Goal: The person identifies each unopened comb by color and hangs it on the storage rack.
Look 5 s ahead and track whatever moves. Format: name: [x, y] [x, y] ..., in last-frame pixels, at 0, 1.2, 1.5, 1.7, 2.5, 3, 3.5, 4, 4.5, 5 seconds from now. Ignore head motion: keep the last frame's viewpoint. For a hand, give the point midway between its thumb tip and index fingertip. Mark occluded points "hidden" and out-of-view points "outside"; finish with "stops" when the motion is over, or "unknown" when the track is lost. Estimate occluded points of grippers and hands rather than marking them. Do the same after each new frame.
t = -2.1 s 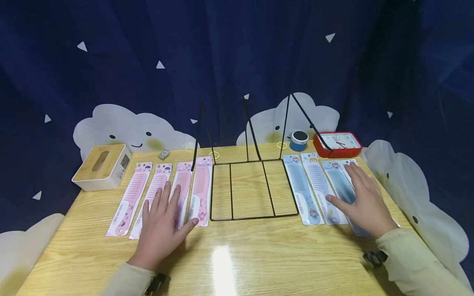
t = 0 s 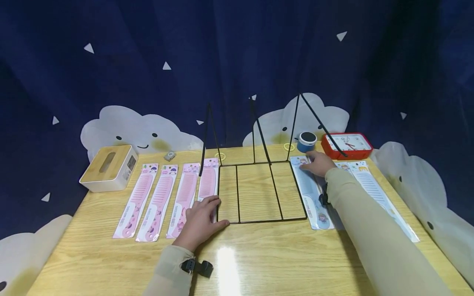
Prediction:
packaged blue fine-tooth comb: [310, 192] [314, 198] [318, 197] [316, 199] [297, 214] [281, 221] [272, 210] [266, 198] [264, 183] [260, 169]
right hand: [306, 160] [313, 159] [316, 155] [314, 153] [298, 165] [285, 179] [279, 169] [274, 159] [270, 145] [265, 129]

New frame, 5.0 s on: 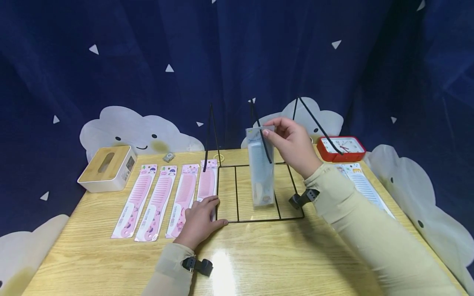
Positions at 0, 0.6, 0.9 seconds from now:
packaged blue fine-tooth comb: [261, 167] [257, 153] [255, 145]
right hand: [265, 130] [262, 117] [259, 109]

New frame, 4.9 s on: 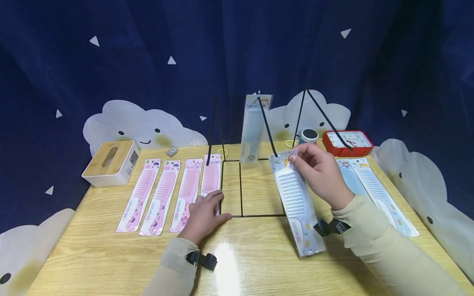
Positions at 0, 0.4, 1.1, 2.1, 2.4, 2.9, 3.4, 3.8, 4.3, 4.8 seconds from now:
packaged blue wide-tooth comb: [295, 202] [286, 208] [280, 202] [267, 176] [265, 170] [261, 160] [259, 150] [259, 146] [258, 138] [258, 138]
right hand: [293, 156] [287, 164] [286, 156] [276, 135] [274, 130] [272, 119] [269, 109] [269, 109] [276, 118] [293, 135]

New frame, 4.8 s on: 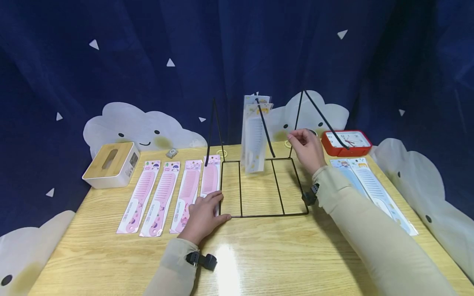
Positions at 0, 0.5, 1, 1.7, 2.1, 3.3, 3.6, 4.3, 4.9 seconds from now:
packaged blue fine-tooth comb: [355, 186] [355, 186] [346, 187] [338, 188] [339, 199] [316, 199] [306, 202] [283, 197] [277, 190]
right hand: [291, 135] [308, 148] [325, 153] [330, 166] [327, 171] [299, 156] [291, 159] [286, 159] [280, 153]

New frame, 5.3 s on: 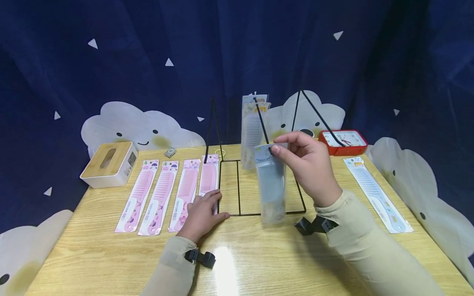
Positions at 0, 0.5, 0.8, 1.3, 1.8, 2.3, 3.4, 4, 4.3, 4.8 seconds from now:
packaged blue fine-tooth comb: [271, 184] [256, 169] [255, 161] [252, 151] [252, 144] [250, 142] stops
packaged blue wide-tooth comb: [376, 192] [376, 192] [376, 192] [376, 192] [376, 192] [376, 192] [376, 192] [376, 192] [342, 167] [349, 191]
right hand: [276, 146] [270, 132] [268, 125] [265, 117] [264, 110] [264, 109] [313, 140] [341, 163] [341, 165] [344, 173]

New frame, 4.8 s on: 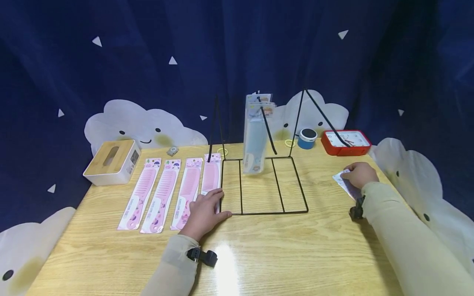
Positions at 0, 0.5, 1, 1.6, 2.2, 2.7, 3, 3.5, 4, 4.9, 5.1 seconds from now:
packaged blue wide-tooth comb: [354, 192] [342, 198] [312, 199] [292, 198] [279, 190] [273, 184] [274, 187] [267, 173] [261, 161] [255, 144] [255, 143]
right hand: [347, 173] [326, 160] [295, 156] [286, 157] [280, 151] [279, 148] [277, 145] [275, 137] [272, 127] [270, 121] [270, 121]

